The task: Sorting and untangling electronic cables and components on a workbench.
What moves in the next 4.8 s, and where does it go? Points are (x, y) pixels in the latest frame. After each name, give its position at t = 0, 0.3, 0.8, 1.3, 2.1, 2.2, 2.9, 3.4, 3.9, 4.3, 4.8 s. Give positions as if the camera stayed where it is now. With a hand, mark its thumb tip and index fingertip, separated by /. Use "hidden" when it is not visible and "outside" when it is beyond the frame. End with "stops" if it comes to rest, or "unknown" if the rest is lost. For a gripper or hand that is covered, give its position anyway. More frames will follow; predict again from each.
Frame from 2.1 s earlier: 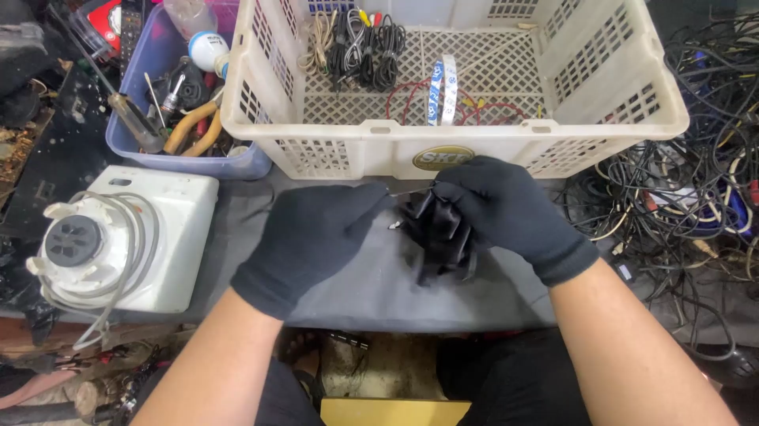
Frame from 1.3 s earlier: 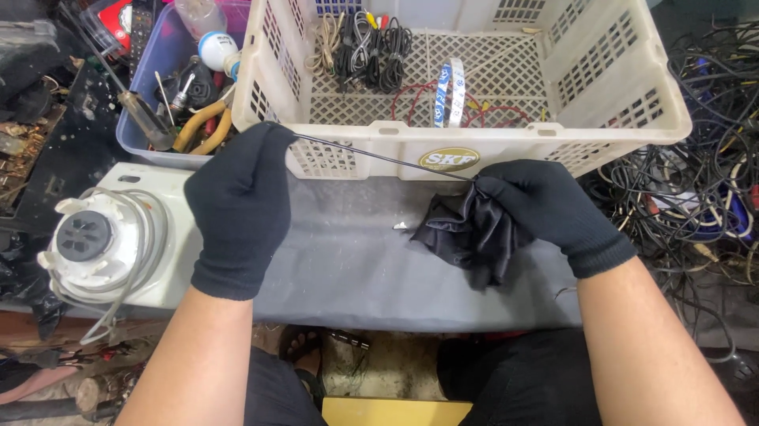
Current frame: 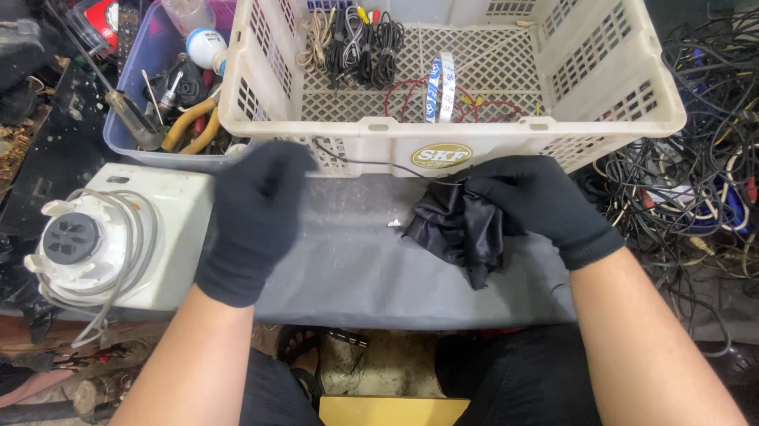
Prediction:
thin black cable with yellowish plug: (374, 163) (369, 166) (332, 210) (338, 196) (354, 162) (354, 163) (344, 214) (345, 213) (352, 212) (353, 220) (336, 196)
black satin cloth: (460, 230) (454, 238) (450, 221) (427, 239) (428, 244) (428, 241) (431, 230) (423, 238) (417, 231) (424, 235) (440, 219)
left hand: (300, 151)/(308, 154) (414, 219)/(427, 182) (391, 201)/(379, 194) (390, 203)/(377, 191) (397, 192)/(377, 207) (394, 195)/(375, 209) (410, 212)/(390, 211) (412, 220)/(407, 202) (406, 218)/(402, 197) (414, 224)/(411, 194) (406, 191)/(400, 188)
right hand: (471, 184)/(469, 176) (431, 199)/(428, 187) (470, 169)/(459, 173) (416, 197)/(413, 180) (412, 197)/(407, 197) (416, 188)/(411, 191) (424, 187)/(418, 182) (413, 199)/(407, 183) (422, 172)/(417, 176) (432, 170)/(421, 180) (453, 162)/(440, 167)

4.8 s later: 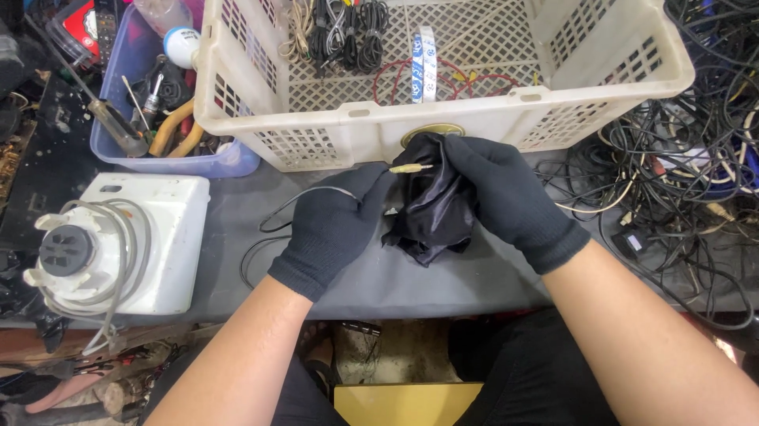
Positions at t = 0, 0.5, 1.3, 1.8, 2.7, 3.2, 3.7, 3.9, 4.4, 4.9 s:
thin black cable with yellowish plug: (323, 188) (360, 178) (371, 243) (379, 152) (375, 190) (377, 200) (374, 184) (371, 183) (365, 175) (372, 185)
black satin cloth: (432, 205) (419, 218) (413, 220) (416, 229) (421, 224) (412, 232) (411, 240) (413, 233) stops
left hand: (394, 178)/(390, 175) (398, 183)/(388, 195) (397, 166)/(400, 195) (410, 189)/(391, 188) (397, 167)/(395, 195) (387, 196)/(379, 210) (389, 183)/(388, 180) (398, 168)/(404, 190) (393, 165)/(400, 175) (399, 175)/(393, 193)
right hand: (440, 143)/(428, 150) (411, 165)/(414, 172) (399, 175)/(415, 184) (416, 153)/(414, 178) (408, 172)/(410, 167) (405, 199)/(399, 187) (407, 180)/(401, 193) (407, 176)/(404, 170) (419, 163)/(406, 169) (407, 162)/(408, 178)

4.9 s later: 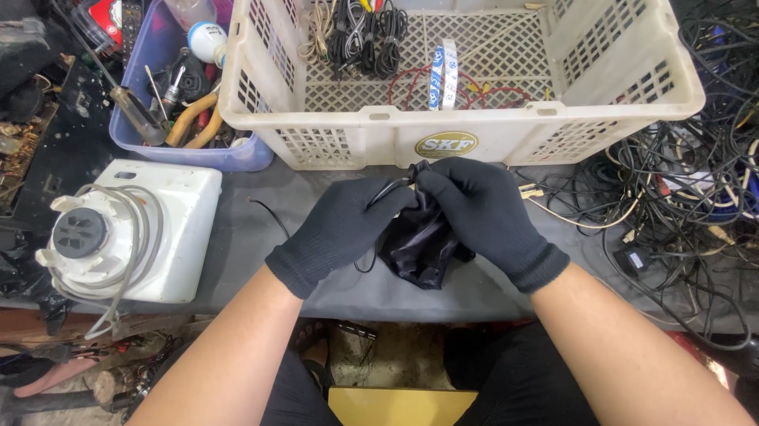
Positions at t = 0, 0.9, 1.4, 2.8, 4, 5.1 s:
thin black cable with yellowish plug: (385, 189) (391, 178) (397, 178) (409, 163) (445, 157) (462, 181)
left hand: (413, 181)/(405, 198) (404, 180)/(406, 185) (407, 178)/(413, 172) (399, 178)/(394, 124) (439, 206)/(419, 136) (437, 224)/(418, 246)
right hand: (422, 169)/(421, 185) (460, 178)/(462, 136) (430, 188)/(420, 165) (431, 170)/(424, 164) (440, 169)/(429, 182) (494, 138)/(463, 148)

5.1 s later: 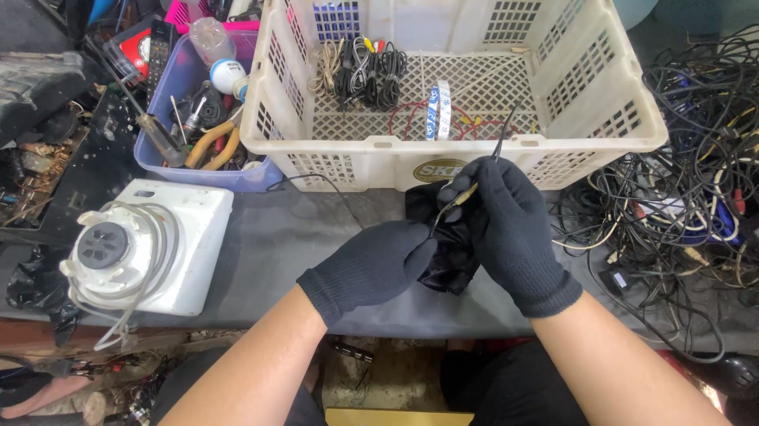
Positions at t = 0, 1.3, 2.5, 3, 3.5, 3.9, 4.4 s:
thin black cable with yellowish plug: (457, 201) (411, 194) (425, 178) (415, 188) (409, 200) (409, 202) (419, 193)
left hand: (435, 240)/(416, 261) (403, 185)/(405, 213) (400, 184)/(404, 163) (395, 181)/(404, 181) (398, 177)/(405, 185) (401, 178)/(407, 184) (415, 187)/(422, 193)
right hand: (485, 164)/(458, 172) (425, 207)/(426, 214) (421, 190)/(415, 195) (408, 204)/(416, 212) (390, 221)/(398, 243) (397, 226)/(402, 248) (405, 218)/(406, 228)

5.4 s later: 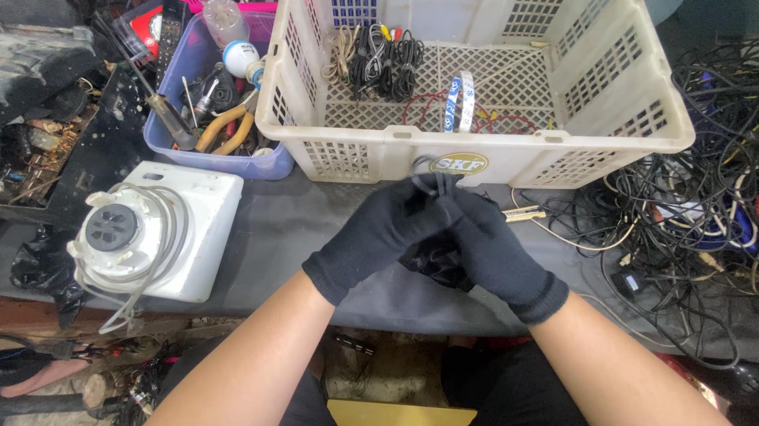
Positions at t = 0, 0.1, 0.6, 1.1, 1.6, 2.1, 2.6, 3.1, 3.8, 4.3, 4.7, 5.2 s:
thin black cable with yellowish plug: (434, 181) (456, 164) (462, 163) (423, 190) (425, 200) (446, 173) (447, 180) (438, 182) (437, 181) (426, 191) (430, 206) (429, 218)
left hand: (455, 203)/(456, 187) (459, 220)/(464, 198) (439, 222)/(438, 224) (417, 193)/(416, 200) (419, 193)/(415, 199) (395, 166)/(407, 152) (435, 183)/(434, 169) (437, 181)/(442, 167) (413, 187)/(416, 182) (421, 185)/(420, 181) (404, 222)/(455, 169) (405, 232)/(425, 209)
right hand: (424, 199)/(420, 196) (452, 183)/(434, 192) (467, 178)/(459, 196) (427, 205)/(430, 228) (416, 218)/(427, 236) (447, 197)/(443, 185) (440, 196)/(434, 188) (425, 202)/(426, 217) (431, 197)/(433, 221) (420, 206)/(428, 223) (437, 220)/(447, 236) (427, 216)/(430, 224)

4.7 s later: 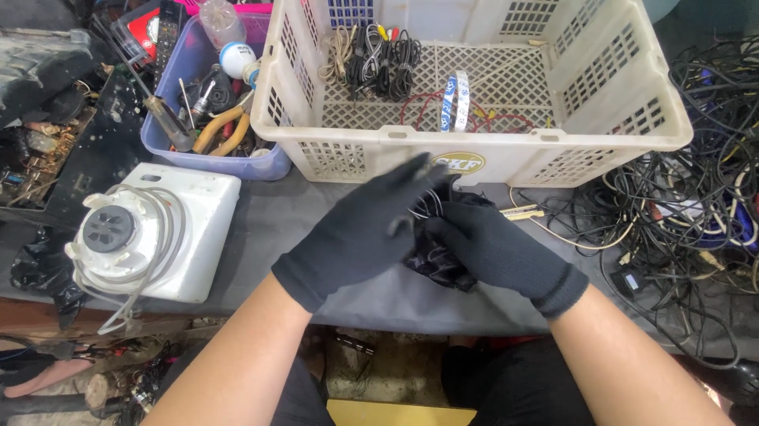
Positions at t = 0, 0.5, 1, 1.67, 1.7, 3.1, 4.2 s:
thin black cable with yellowish plug: (427, 206) (427, 218) (411, 220) (410, 210) (412, 210) (442, 170) (485, 142)
blue and white tape roll: (454, 102) (454, 102) (454, 102) (454, 102) (454, 102) (456, 48) (505, 72)
left hand: (401, 223)/(451, 169) (403, 232)/(423, 209) (408, 236)/(405, 236) (425, 207)/(429, 195) (427, 208)/(430, 196) (452, 72)/(448, 71) (503, 113)/(495, 101)
right hand: (434, 221)/(445, 236) (424, 216)/(427, 224) (429, 227)/(408, 200) (444, 219)/(418, 193) (444, 220)/(419, 194) (472, 169)/(461, 159) (508, 147)/(491, 130)

